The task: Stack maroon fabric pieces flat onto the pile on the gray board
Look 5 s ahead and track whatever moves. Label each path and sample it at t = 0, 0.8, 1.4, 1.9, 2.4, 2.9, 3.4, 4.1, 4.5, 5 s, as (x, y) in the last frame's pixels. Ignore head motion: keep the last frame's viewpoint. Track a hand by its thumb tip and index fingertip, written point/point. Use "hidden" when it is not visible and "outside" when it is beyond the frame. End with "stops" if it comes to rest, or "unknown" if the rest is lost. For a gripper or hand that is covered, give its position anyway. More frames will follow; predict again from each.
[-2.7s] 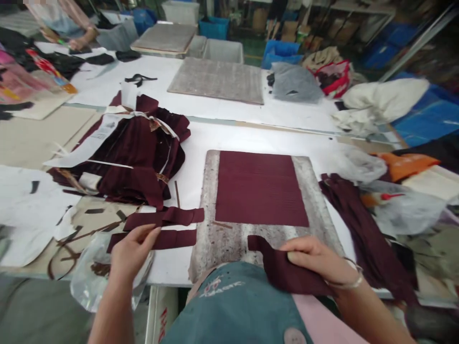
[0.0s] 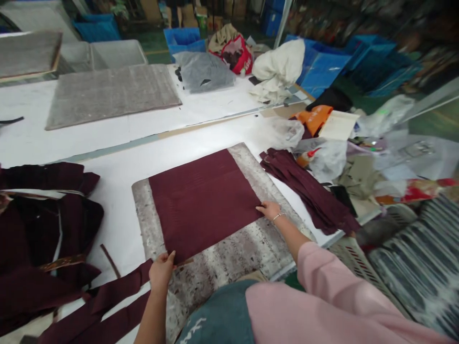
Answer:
maroon fabric strip: (118, 324) (118, 324) (118, 324) (118, 324) (102, 338) (124, 309) (104, 330) (102, 338) (140, 287) (142, 289)
left hand: (174, 252)/(172, 261) (173, 252)/(169, 252) (174, 253)/(171, 252) (191, 259)/(181, 246) (140, 300)/(134, 297) outside/(104, 334) outside outside outside (148, 328)/(147, 302)
right hand: (256, 208)/(259, 210) (259, 206)/(267, 206) (238, 233)/(236, 216) (259, 222)/(257, 210) (247, 226)/(244, 215) (198, 274)/(194, 266) outside outside outside outside

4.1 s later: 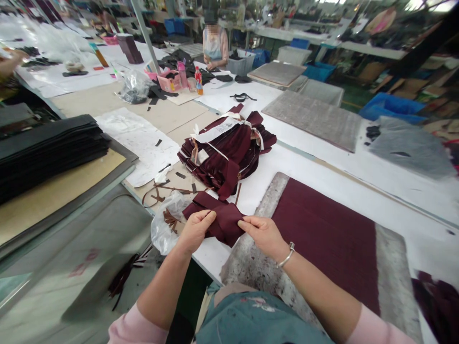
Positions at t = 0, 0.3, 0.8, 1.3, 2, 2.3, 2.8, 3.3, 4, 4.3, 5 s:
maroon fabric strip: (226, 225) (248, 225) (290, 237) (289, 266) (288, 300) (298, 295) (306, 272) (308, 270) (312, 270) (308, 269) (308, 268)
left hand: (216, 214)/(215, 223) (198, 199)/(192, 196) (254, 255)/(261, 242) (202, 214)/(199, 208) (285, 276)/(277, 276) (264, 248)/(257, 249) (272, 238)/(263, 237) (273, 238)/(262, 239) stops
right hand: (240, 223)/(241, 231) (278, 212)/(275, 219) (312, 225)/(303, 228) unknown

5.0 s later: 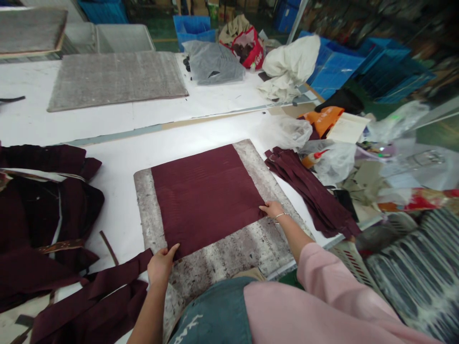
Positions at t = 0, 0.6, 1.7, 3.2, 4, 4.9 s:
maroon fabric strip: (218, 230) (220, 231) (222, 231) (150, 316) stops
maroon fabric strip: (97, 317) (97, 317) (97, 317) (106, 323) outside outside
maroon fabric strip: (108, 280) (108, 280) (108, 280) (108, 280) (108, 280) (61, 317)
left hand: (178, 244)/(172, 260) (177, 244)/(173, 258) (178, 242)/(160, 250) (139, 312)/(134, 319) outside outside
right hand: (260, 207)/(264, 212) (260, 208)/(264, 213) (237, 235)/(235, 216) unknown

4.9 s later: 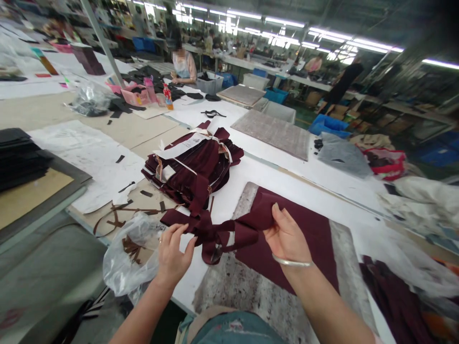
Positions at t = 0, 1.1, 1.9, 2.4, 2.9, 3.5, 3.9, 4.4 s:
maroon fabric strip: (247, 225) (349, 267) (319, 288) (341, 300) (335, 280) (316, 287) (329, 295) (319, 289)
right hand: (272, 205)/(270, 202) (350, 237)/(334, 221) (338, 324)/(328, 322) outside/(378, 341) (380, 277)/(346, 253) (348, 328)/(333, 321) outside/(367, 336) (382, 339)/(371, 336)

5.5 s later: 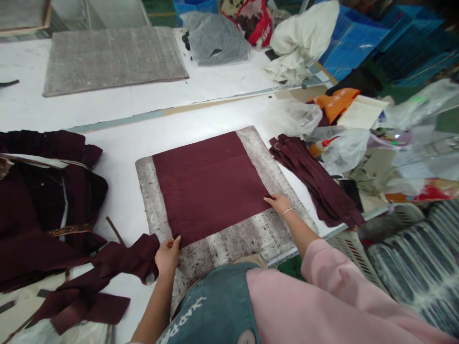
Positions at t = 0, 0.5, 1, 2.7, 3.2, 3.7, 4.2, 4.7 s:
maroon fabric strip: (224, 219) (228, 218) (220, 222) (242, 214) stops
maroon fabric strip: (133, 258) (133, 258) (133, 258) (143, 253) (137, 271) (153, 301) (173, 290) outside
left hand: (180, 237)/(178, 244) (178, 237)/(177, 244) (180, 237)/(175, 243) (154, 271)/(145, 272) (83, 329)/(93, 303) outside unknown

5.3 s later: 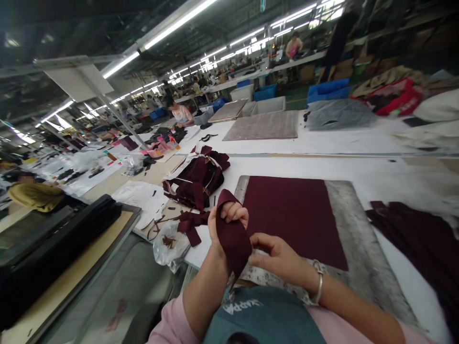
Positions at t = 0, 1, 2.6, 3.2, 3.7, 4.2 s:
maroon fabric strip: (234, 237) (275, 225) (281, 244) (277, 243) (274, 239) (285, 245)
left hand: (223, 203)/(220, 217) (265, 208)/(259, 201) (242, 231)/(240, 234) (241, 230)/(239, 235) unknown
right hand: (251, 259)/(248, 253) (283, 246)/(274, 231) (338, 259)/(342, 264) (335, 257)/(343, 265) (332, 255)/(340, 260) (334, 256)/(345, 270)

